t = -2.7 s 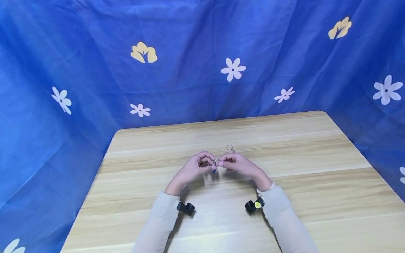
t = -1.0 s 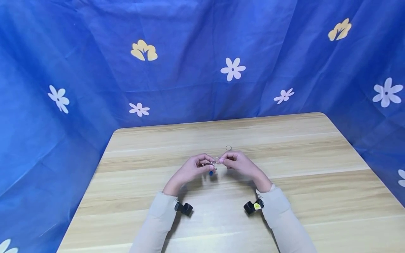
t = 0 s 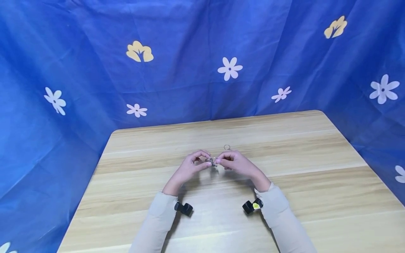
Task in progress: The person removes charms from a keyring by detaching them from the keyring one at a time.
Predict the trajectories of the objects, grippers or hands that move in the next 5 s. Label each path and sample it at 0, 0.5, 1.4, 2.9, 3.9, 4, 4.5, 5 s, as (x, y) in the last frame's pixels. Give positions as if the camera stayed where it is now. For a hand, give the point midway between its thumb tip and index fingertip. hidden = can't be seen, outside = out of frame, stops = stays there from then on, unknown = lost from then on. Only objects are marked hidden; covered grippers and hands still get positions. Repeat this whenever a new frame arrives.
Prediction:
right hand: (205, 163) (205, 165) (208, 164) (204, 170) (203, 172) (203, 171) (206, 167) (206, 168)

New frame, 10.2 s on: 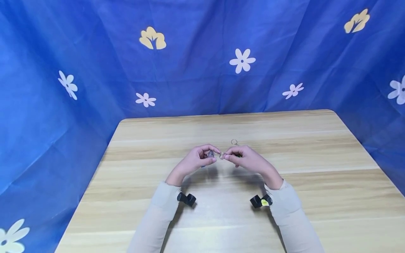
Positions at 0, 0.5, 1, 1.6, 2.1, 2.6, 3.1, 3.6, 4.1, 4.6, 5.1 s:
yellow and green banana charm: (237, 155) (238, 156) (237, 166) (242, 152) (245, 149) (253, 148) (258, 146) (260, 147) (255, 148) stops
right hand: (214, 159) (215, 162) (215, 164) (228, 148) (235, 143) (242, 142) (248, 140) (248, 142) (247, 145) (247, 145) (245, 140)

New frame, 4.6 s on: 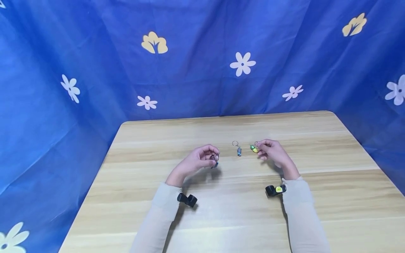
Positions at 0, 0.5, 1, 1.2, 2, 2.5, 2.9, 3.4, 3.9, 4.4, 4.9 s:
right hand: (248, 147) (246, 141) (246, 136) (247, 136) (235, 142) (219, 153) (215, 157) (211, 161) (212, 164) (214, 162) (215, 160)

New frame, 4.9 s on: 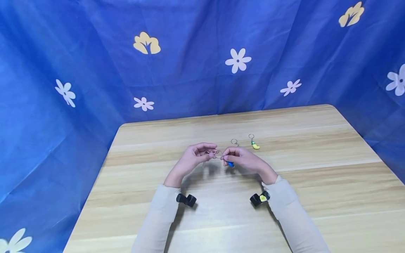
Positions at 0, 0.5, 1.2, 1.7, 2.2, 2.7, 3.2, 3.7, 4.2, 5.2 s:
left hand: (204, 153) (205, 154) (207, 157) (209, 160) (209, 163) (207, 161) (206, 160) (205, 159) (204, 157) (207, 160)

